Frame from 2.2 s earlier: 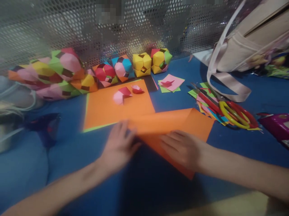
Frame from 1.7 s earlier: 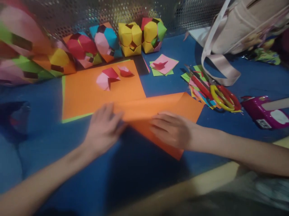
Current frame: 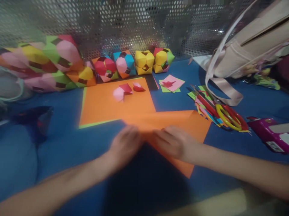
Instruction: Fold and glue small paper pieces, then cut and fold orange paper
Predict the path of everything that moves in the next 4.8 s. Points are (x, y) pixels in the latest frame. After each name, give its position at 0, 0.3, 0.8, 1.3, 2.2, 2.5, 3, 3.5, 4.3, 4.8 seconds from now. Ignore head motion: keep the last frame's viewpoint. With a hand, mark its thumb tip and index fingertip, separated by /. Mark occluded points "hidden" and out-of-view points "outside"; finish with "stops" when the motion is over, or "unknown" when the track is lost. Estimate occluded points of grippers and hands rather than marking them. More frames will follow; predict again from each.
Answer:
folded orange paper sheet: (172, 132) (172, 133) (172, 133) (169, 132) (174, 133) (172, 132) (164, 132) (167, 137) (163, 131) (160, 119)
left hand: (138, 138)/(142, 136) (143, 137)/(141, 136) (141, 135)/(136, 135) (142, 134)/(135, 136) (145, 132)/(141, 127) (142, 134)/(132, 127) (133, 128)/(120, 123) (129, 122)/(119, 121) (146, 137)/(143, 128) (138, 125)/(135, 114)
right hand: (159, 140)/(157, 141) (159, 142)/(157, 142) (143, 132)/(139, 130) (150, 131)/(148, 112) (136, 136)/(134, 117) (138, 137)/(137, 116) (169, 121)/(169, 106) (187, 113)/(185, 113) (138, 166)/(141, 169) (172, 114)/(171, 98)

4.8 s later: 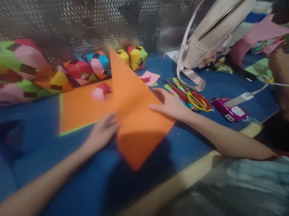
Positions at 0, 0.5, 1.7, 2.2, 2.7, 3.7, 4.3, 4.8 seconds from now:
folded orange paper sheet: (140, 114) (140, 119) (130, 107) (130, 106) (131, 104) stops
left hand: (120, 123)/(117, 113) (120, 126)/(114, 113) (111, 130)/(110, 125) unknown
right hand: (149, 107)/(147, 93) (152, 109)/(149, 97) (152, 104)/(157, 111) (153, 106)/(159, 110) (153, 107)/(156, 107) (156, 108)/(153, 104) (157, 108)/(152, 102) (151, 110)/(140, 110)

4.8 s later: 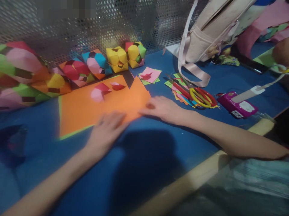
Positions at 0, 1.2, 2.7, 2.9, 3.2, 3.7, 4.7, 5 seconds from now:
red and black utility knife: (181, 88) (181, 88) (184, 87) (180, 85) (176, 81) (167, 86) (169, 98) (171, 102)
right hand: (151, 110)/(140, 110) (163, 105)/(161, 108) (191, 83)/(190, 88) unknown

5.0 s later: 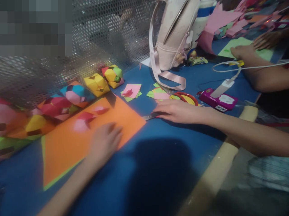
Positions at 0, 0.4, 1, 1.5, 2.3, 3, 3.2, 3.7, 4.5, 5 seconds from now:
red and black utility knife: (157, 115) (160, 118) (163, 121) (164, 123) (163, 124) (162, 126) (161, 127) (159, 130) (155, 134) (152, 137)
left hand: (121, 134)/(121, 129) (127, 143)/(124, 130) (125, 143)/(125, 132) (123, 141)/(125, 132) stops
right hand: (158, 117)/(153, 117) (168, 123)/(156, 119) (171, 124)/(161, 122) (171, 125)/(161, 124) (171, 127)/(160, 125) (171, 129)/(161, 127) (171, 130)/(161, 128) (170, 133)/(160, 131) (166, 138)/(157, 136) (163, 142)/(153, 140)

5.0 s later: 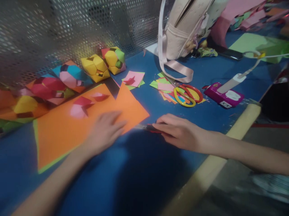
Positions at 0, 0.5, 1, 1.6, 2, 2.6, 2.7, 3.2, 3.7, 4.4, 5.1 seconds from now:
folded orange paper sheet: (124, 112) (124, 113) (123, 116) (123, 116) (123, 116) (124, 117) (124, 117) (122, 116) (121, 116) (120, 116) (121, 118)
red and black utility knife: (153, 128) (150, 131) (148, 131) (143, 136) (139, 138) (133, 148) (136, 145) (155, 102) (155, 106) (154, 103) (141, 134)
left hand: (122, 129)/(126, 123) (121, 128)/(126, 123) (118, 128)/(123, 124) (118, 128)/(124, 123) (117, 129)/(124, 123) (118, 129)/(125, 122) (118, 130)/(124, 121) (122, 136)/(118, 115) (122, 135)/(118, 118) (119, 135)/(115, 117) (110, 126)/(116, 120)
right hand: (163, 134)/(153, 131) (159, 136)/(150, 134) (158, 137)/(149, 135) (152, 141)/(145, 140) (149, 142)/(143, 142) (146, 149)/(136, 146) (149, 148)/(138, 144) (161, 107)/(156, 104) (164, 109)/(156, 106) (163, 108)/(155, 104) (151, 136)/(143, 135)

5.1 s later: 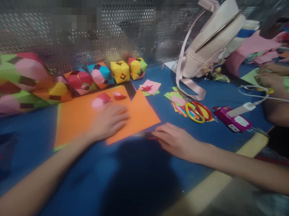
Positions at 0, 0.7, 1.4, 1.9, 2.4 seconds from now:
red and black utility knife: (150, 136) (147, 139) (141, 142) (139, 144) (135, 146)
left hand: (125, 122)/(129, 119) (129, 126)/(132, 121) stops
right hand: (160, 139)/(152, 137) (155, 145)/(149, 140) (150, 147)/(146, 148) (146, 149)/(142, 149) (142, 150)/(138, 151)

